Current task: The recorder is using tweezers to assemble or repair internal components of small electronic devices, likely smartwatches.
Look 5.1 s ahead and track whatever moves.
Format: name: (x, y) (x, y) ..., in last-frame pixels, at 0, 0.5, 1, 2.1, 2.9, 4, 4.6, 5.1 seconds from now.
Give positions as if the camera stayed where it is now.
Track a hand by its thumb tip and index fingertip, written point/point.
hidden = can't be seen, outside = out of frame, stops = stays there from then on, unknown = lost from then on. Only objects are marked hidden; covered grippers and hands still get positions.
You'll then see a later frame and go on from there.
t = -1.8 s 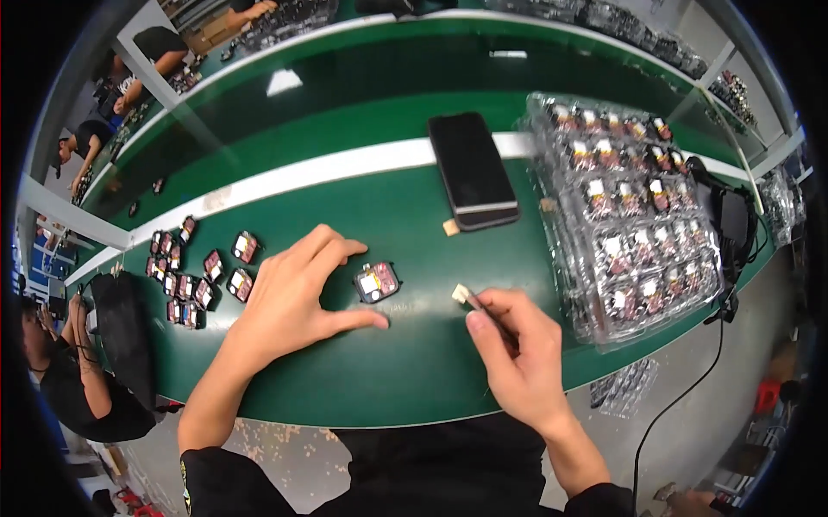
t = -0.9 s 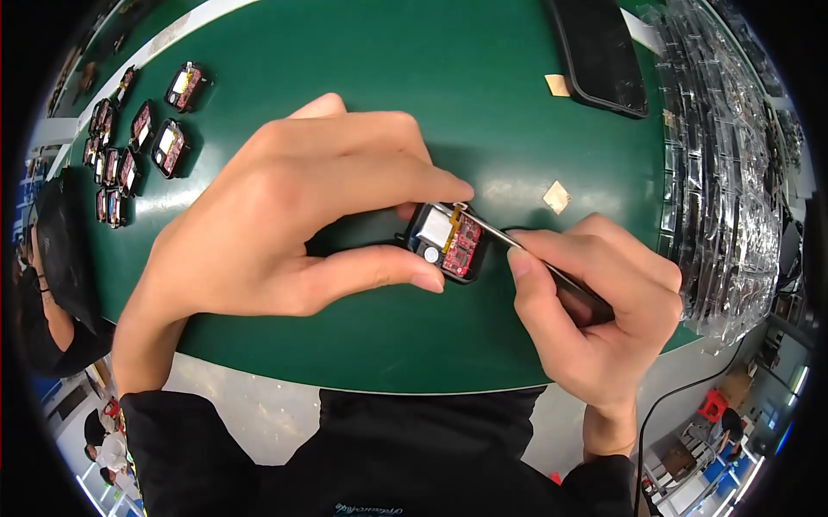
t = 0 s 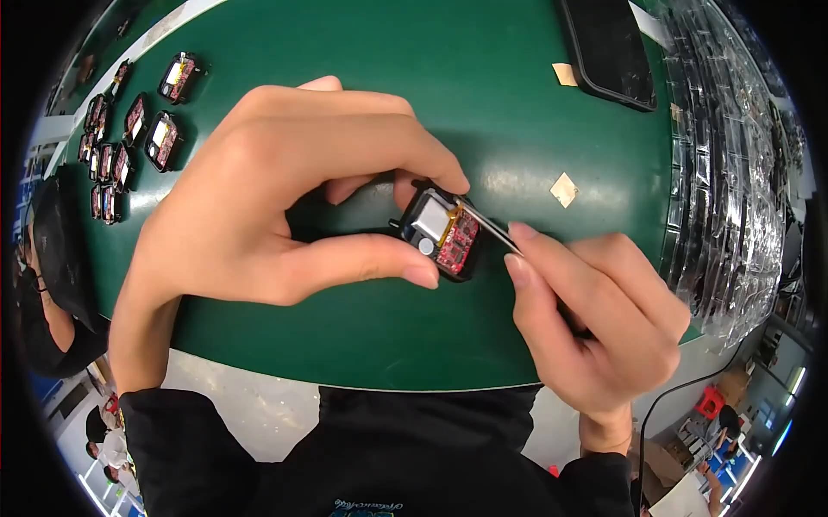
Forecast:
metal tweezers: (507, 240) (529, 264) (530, 273) (479, 233) (477, 241) (798, 225) (587, 312) (560, 260)
open black smartwatch case: (441, 233) (431, 245) (431, 252) (436, 225) (437, 230) (787, 211) (787, 211) hidden
left hand: (401, 301)/(431, 186) (397, 312)/(425, 193) (403, 320)/(423, 213) (405, 280)/(452, 198) (373, 226)/(463, 172) outside (429, 263)/(480, 175) (439, 289)/(488, 187)
right hand: (522, 260)/(521, 226) (520, 268)/(521, 234) (522, 268)/(515, 237) (509, 271)/(510, 250) (436, 277)/(468, 223) (797, 232)/(791, 217) (568, 309)/(585, 281) (543, 256)/(549, 245)

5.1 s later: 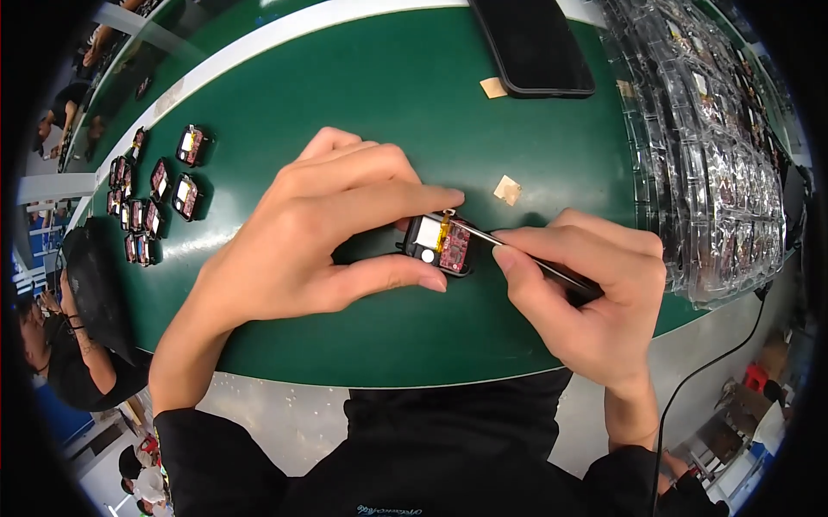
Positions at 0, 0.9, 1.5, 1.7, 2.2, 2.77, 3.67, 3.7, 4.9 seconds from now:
metal tweezers: (524, 256) (503, 244) (523, 264) (520, 264) (522, 265) (519, 266) (524, 270) (524, 270) (543, 250)
open black smartwatch case: (440, 243) (446, 240) (438, 255) (439, 253) (438, 254) (434, 256) (437, 259) (436, 260) (442, 247)
left hand: (421, 297)/(447, 203) (428, 296)/(442, 201) (409, 316)/(437, 211) (414, 316)/(434, 215) (419, 315)/(429, 225) (418, 326)/(424, 228) (420, 322)/(427, 229) (420, 322)/(427, 228) (422, 291)/(448, 221)
right hand: (508, 255)/(510, 244) (513, 255)/(507, 224) (518, 268)/(508, 245) (515, 270)/(505, 247) (517, 271)/(508, 245) (514, 272)/(502, 246) (515, 274)/(505, 248) (515, 274)/(507, 248) (527, 253)/(534, 235)

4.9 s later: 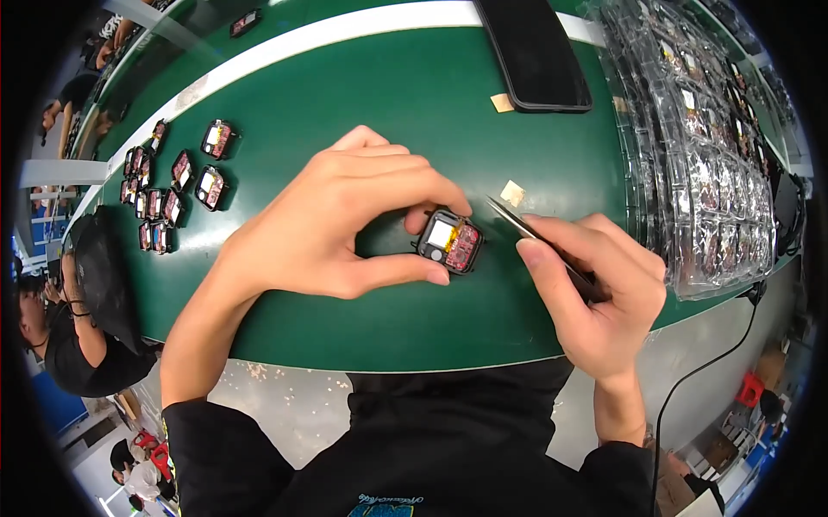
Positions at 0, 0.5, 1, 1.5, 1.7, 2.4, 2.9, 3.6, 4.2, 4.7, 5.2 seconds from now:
metal tweezers: (541, 243) (481, 234) (583, 357) (733, 59) (746, 57) (533, 253) (506, 253) (506, 251) (498, 249) (504, 256) (504, 261)
open black smartwatch case: (450, 240) (451, 245) (527, 364) (714, 64) stops
open black smartwatch case: (245, 22) (245, 22) (263, 12) (381, 134) (457, 228) (411, 235) (424, 242) (424, 234) (418, 242) (416, 245) (417, 251)
left hand: (431, 279)/(457, 216) (406, 266)/(470, 195) (270, 33)/outside (397, 117)/(429, 80) (435, 252)/(485, 226) (395, 274)/(419, 199) (403, 296)/(425, 210) (410, 298)/(426, 199) (396, 300)/(411, 205) (392, 306)/(415, 210) (402, 304)/(415, 223)
right hand: (527, 246)/(532, 229) (452, 276)/(476, 224) (535, 405)/(617, 337) (719, 64)/(731, 78) (734, 52)/(738, 65) (507, 256)/(504, 232) (500, 260)/(492, 239) (502, 254)/(490, 229) (496, 255)/(484, 230) (497, 263)/(486, 241) (497, 263)/(486, 243)

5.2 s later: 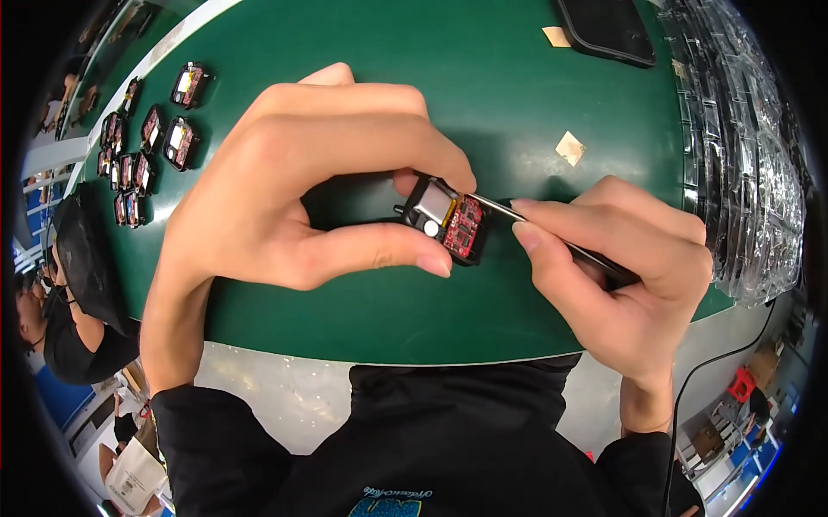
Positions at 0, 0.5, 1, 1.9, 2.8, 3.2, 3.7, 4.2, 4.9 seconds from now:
metal tweezers: (550, 235) (580, 167) (496, 209) hidden (577, 226) (562, 229) (543, 210) (556, 230) (558, 228)
open black smartwatch case: (445, 220) (454, 204) (471, 218) hidden hidden hidden hidden hidden hidden
open black smartwatch case: hidden (144, 13) (144, 13) hidden (469, 170) (472, 207) (472, 199) (461, 207) (465, 208)
left hand: (418, 284)/(439, 179) (426, 257)/(459, 167) (380, 191)/(468, 107) outside (436, 226)/(471, 132) (443, 273)/(473, 157) (457, 275)/(464, 151) (425, 285)/(453, 158) (432, 278)/(452, 166)
right hand: (538, 236)/(529, 212) (582, 184)/(576, 146) (467, 236)/(496, 171) unknown

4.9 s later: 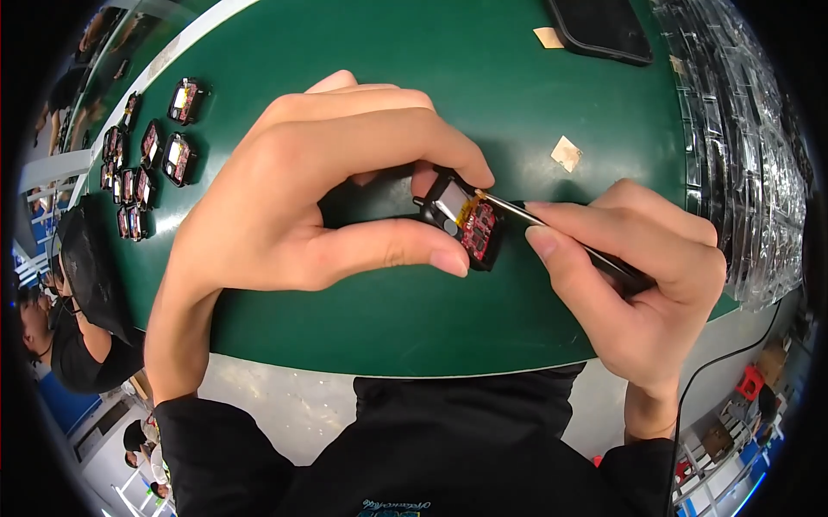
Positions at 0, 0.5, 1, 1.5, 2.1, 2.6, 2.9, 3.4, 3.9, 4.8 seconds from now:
metal tweezers: (559, 237) (568, 242) (548, 223) (529, 214) (558, 238) (559, 246) (506, 222) (575, 214) (495, 204) (803, 212)
open black smartwatch case: (463, 218) (470, 217) (476, 214) (473, 212) (465, 217) (466, 229) (467, 228) (459, 223) (461, 246) (801, 199)
left hand: (430, 290)/(449, 176) (441, 295)/(451, 167) (447, 294)/(449, 163) (446, 294)/(448, 165) (434, 314)/(443, 167) (440, 307)/(448, 186) (439, 296)/(443, 188) (432, 264)/(467, 172) (415, 252)/(493, 161) outside
right hand: (547, 240)/(542, 214) (563, 242)/(564, 208) (561, 241)/(560, 204) (553, 240)/(549, 210) (551, 247)/(545, 215) (546, 250)/(540, 219) (544, 246)/(532, 221) (551, 223)/(565, 195) (463, 256)/(496, 193) (792, 206)/(798, 212)

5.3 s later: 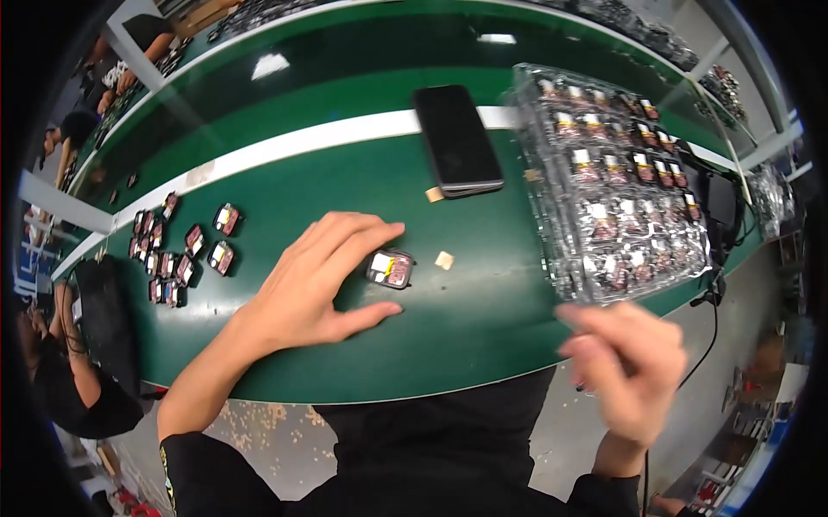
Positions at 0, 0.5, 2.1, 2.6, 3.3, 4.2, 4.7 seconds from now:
metal tweezers: (577, 339) (472, 302) (460, 303) (459, 301) (451, 299) (463, 296) (457, 301)
open black smartwatch case: (389, 269) (397, 292) (399, 298) stops
left hand: (387, 303)/(402, 232) (385, 323)/(398, 265) (388, 339)/(391, 273) (391, 340)/(391, 265) (387, 335)/(389, 265) (382, 339)/(393, 270) (389, 323)/(402, 273)
right hand: (573, 335)/(565, 306) (456, 303)/(455, 292) (452, 306)/(448, 291) (453, 305)/(447, 287) (450, 299)/(442, 283) (454, 305)/(450, 288) (446, 306)/(442, 293)

